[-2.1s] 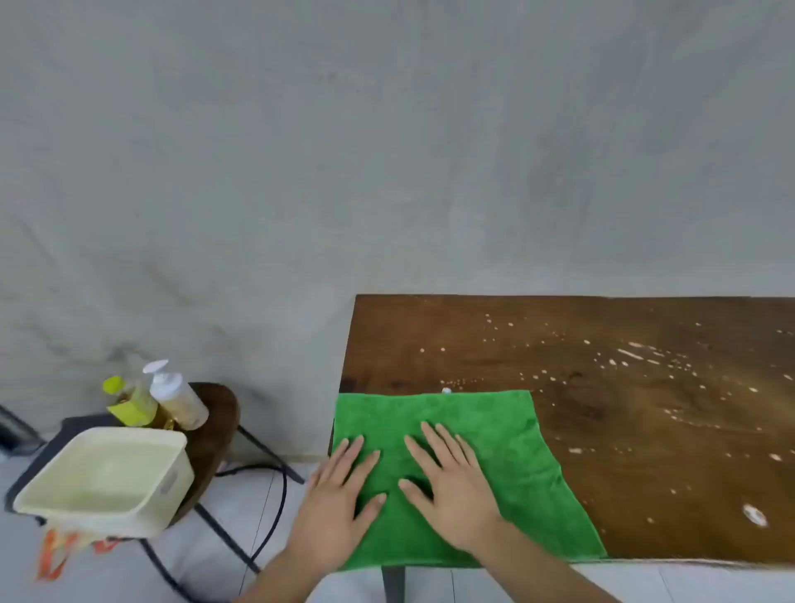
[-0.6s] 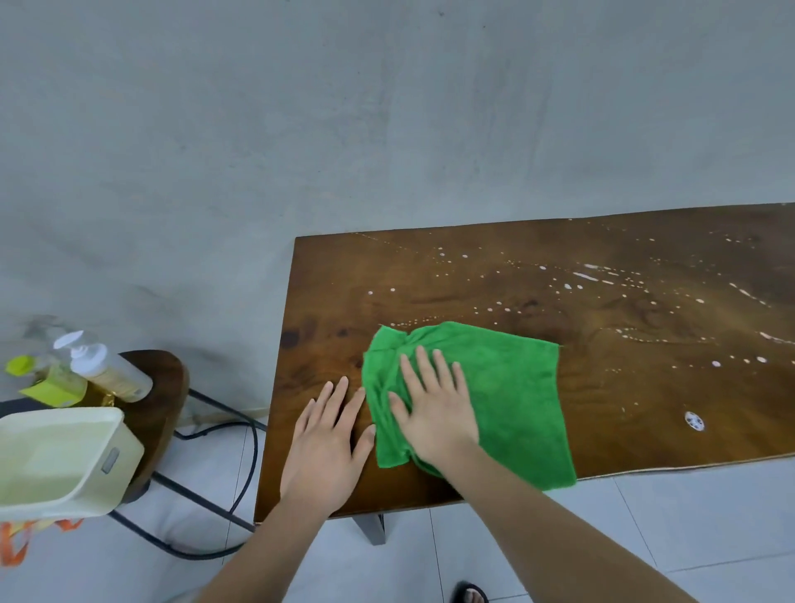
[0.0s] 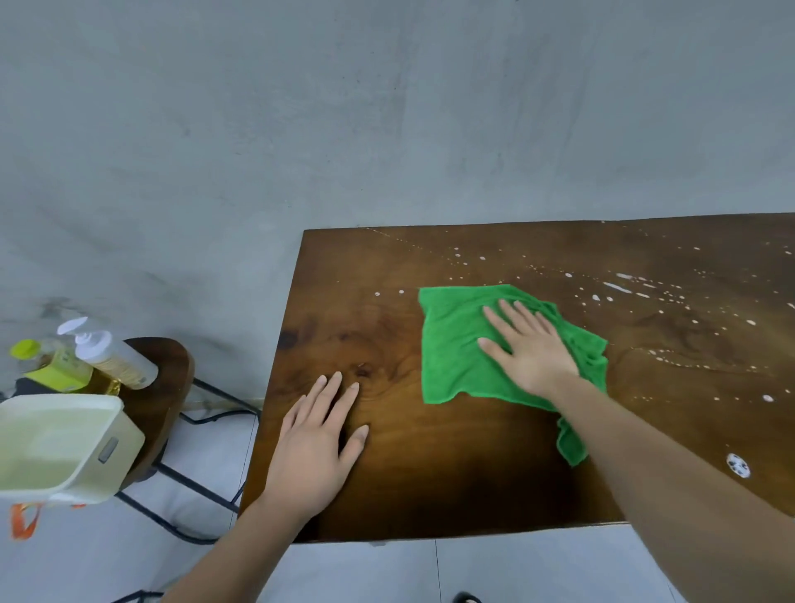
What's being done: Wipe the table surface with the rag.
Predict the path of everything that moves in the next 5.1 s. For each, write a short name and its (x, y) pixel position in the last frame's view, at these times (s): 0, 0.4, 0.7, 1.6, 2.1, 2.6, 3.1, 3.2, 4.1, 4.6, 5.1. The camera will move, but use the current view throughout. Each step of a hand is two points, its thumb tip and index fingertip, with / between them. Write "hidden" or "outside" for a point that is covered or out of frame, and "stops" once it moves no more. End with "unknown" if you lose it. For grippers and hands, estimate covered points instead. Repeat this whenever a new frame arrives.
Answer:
green rag: (509, 352) (540, 332) (431, 319) (539, 268) (380, 270) (458, 264) (501, 321) (481, 342) (701, 435) outside (678, 394)
left hand: (366, 420)/(355, 377) (340, 358)/(326, 328) (330, 333)/(314, 309) (333, 332)/(314, 306) (332, 331)/(315, 307) (336, 332)/(317, 308) (337, 331)/(316, 309) (336, 332)/(318, 311) (564, 388)/(523, 352) (585, 390)/(535, 351) (582, 390)/(534, 352)
right hand: (482, 334)/(488, 300) (478, 301)/(501, 281) (357, 300)/(374, 274) (501, 249)/(526, 238) (309, 264)/(327, 242) (443, 256)/(450, 236) (440, 314)/(456, 287) (418, 340)/(432, 308) (693, 430)/(683, 384) outside (621, 397)/(596, 355)

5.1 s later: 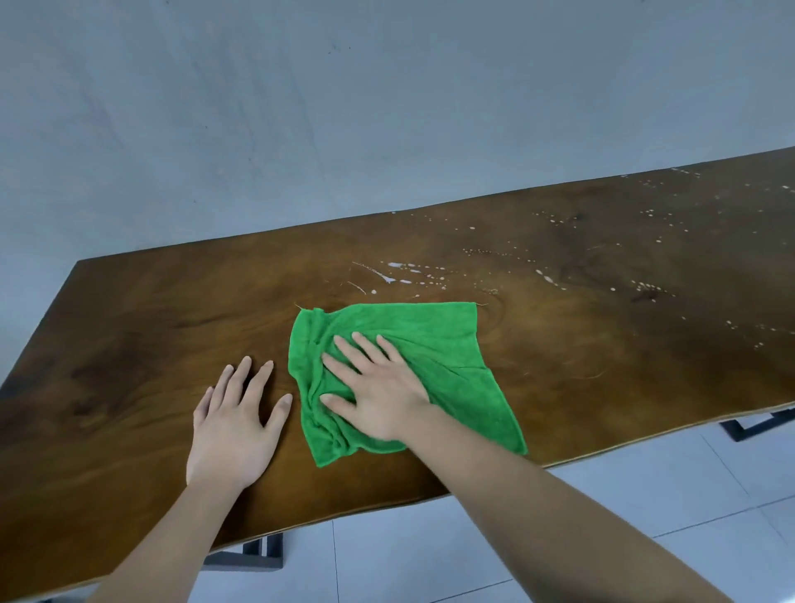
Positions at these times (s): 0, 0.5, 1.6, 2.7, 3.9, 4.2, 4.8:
green rag: (397, 377) (512, 304) (449, 264) (334, 311) (527, 381) (645, 357) (762, 310)
left hand: (286, 391)/(266, 357) (286, 390)/(266, 357) (284, 388)/(266, 356) (284, 385)/(267, 356) (421, 375)/(395, 342) (526, 347)/(495, 316) (554, 334)/(512, 310)
right hand: (323, 391)/(327, 351) (491, 288)/(507, 265) (430, 254)/(440, 233) (315, 324)/(312, 294) (513, 381)/(508, 339) (633, 351)/(618, 313) (719, 291)/(730, 271)

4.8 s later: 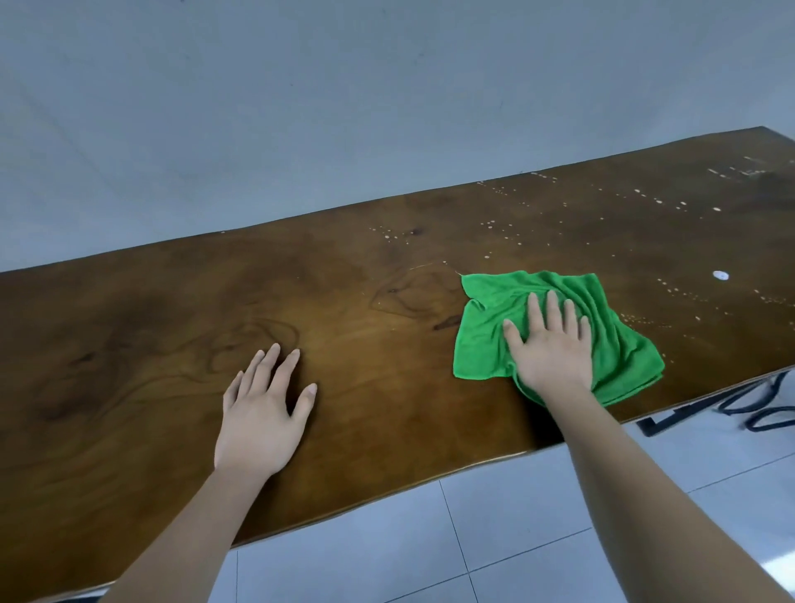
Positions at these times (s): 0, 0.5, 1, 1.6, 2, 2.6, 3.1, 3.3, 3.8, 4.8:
green rag: (553, 336) (384, 342) (504, 276) (379, 311) (410, 251) (392, 235) (352, 281) (384, 318) (483, 364) outside
left hand: (311, 378)/(293, 347) (308, 380)/(293, 350) (310, 377)/(293, 345) (309, 376)/(293, 348) (314, 374)/(295, 343) (313, 370)/(294, 337) (314, 371)/(294, 340) (314, 370)/(291, 341) (379, 368)/(354, 337) (586, 320)/(539, 297)
right hand: (507, 318)/(535, 292) (309, 357)/(311, 320) (483, 262)/(500, 240) (299, 326)/(304, 293) (388, 245)/(388, 223) (323, 237)/(336, 214) (323, 306)/(313, 277) (358, 339)/(350, 303) (472, 373)/(463, 331) outside/(780, 243)

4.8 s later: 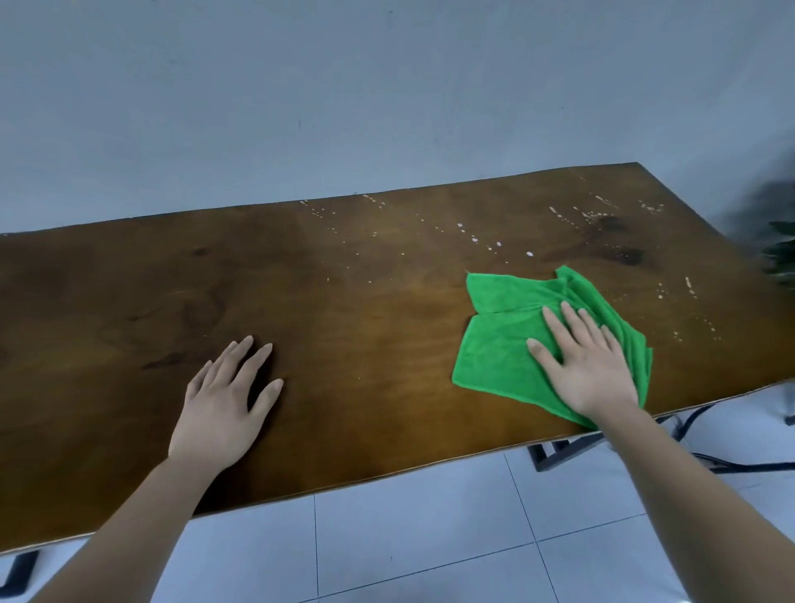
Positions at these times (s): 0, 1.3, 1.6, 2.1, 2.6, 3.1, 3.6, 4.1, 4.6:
green rag: (550, 346) (495, 289) (451, 289) (347, 279) (475, 230) (346, 236) (353, 224) (394, 299) (436, 354)
left hand: (277, 376)/(265, 341) (277, 373)/(266, 338) (277, 372)/(266, 337) (276, 372)/(267, 336) (278, 372)/(268, 336) (278, 371)/(268, 334) (278, 371)/(268, 334) (277, 368)/(265, 333) (319, 372)/(306, 337)
right hand: (533, 337)/(548, 302) (462, 270)/(480, 248) (375, 263)/(398, 242) (317, 272)/(320, 244) (444, 215)/(464, 200) (272, 234)/(291, 212) (333, 213)/(346, 195) (347, 303)/(359, 273) (417, 351)/(426, 313)

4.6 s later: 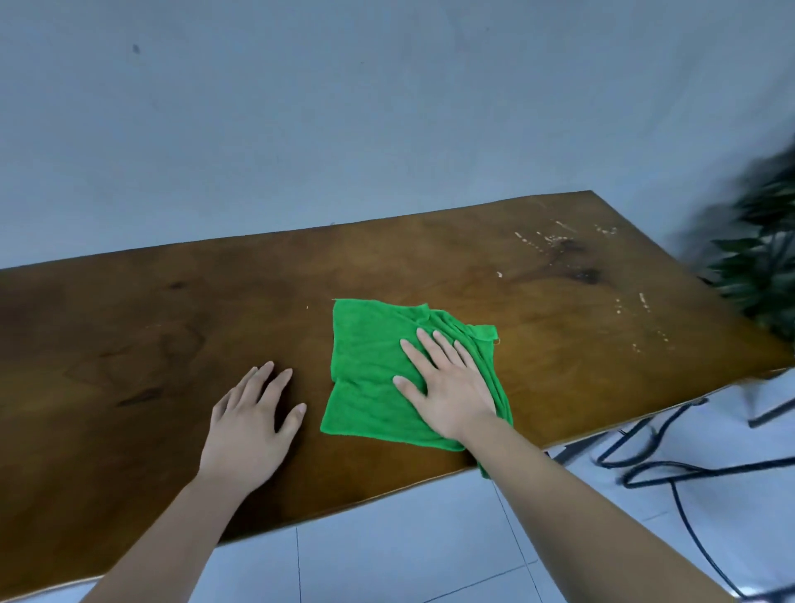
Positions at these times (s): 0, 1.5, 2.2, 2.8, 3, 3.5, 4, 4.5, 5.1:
green rag: (416, 375) (601, 343) (640, 293) (583, 285) (525, 296) (569, 251) (597, 242) (482, 269) (479, 244)
left hand: (302, 399)/(289, 365) (495, 346)/(460, 324) (496, 342)/(459, 321) (491, 343)/(459, 321) (492, 342)/(459, 323) (494, 342)/(459, 321) (491, 341)/(458, 320) (490, 337)/(461, 314) (465, 283)/(442, 261)
right hand: (398, 374)/(406, 336) (537, 328)/(538, 299) (629, 285)/(615, 261) (524, 268)/(528, 250) (473, 300)/(465, 275) (558, 241)/(548, 223) (538, 228)/(546, 215) (434, 280)/(423, 258) (462, 235)/(454, 218)

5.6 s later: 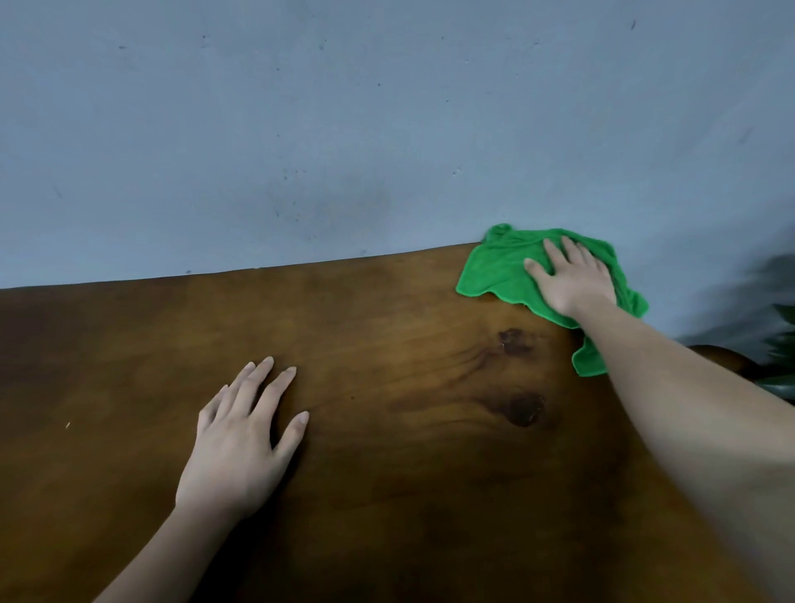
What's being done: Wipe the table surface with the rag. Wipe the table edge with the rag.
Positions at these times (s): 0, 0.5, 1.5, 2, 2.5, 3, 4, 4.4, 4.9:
green rag: (553, 281) (430, 328) (518, 461) (623, 467) (642, 413) (597, 332) (604, 308) (667, 418) (577, 281)
left hand: (305, 406)/(289, 361) (305, 406)/(290, 363) (305, 410)/(290, 363) (418, 417)/(398, 369) (546, 364)/(519, 330) (548, 356)/(517, 324) (550, 358)/(519, 325) (561, 359)/(518, 325) (544, 358)/(516, 326)
right hand: (526, 259)/(547, 239) (344, 327)/(366, 289) (444, 478)/(456, 409) (612, 456)/(607, 394) (660, 396)/(662, 348) (610, 304)/(622, 277) (626, 307)/(616, 323) (684, 402)/(679, 422) (597, 258)/(585, 273)

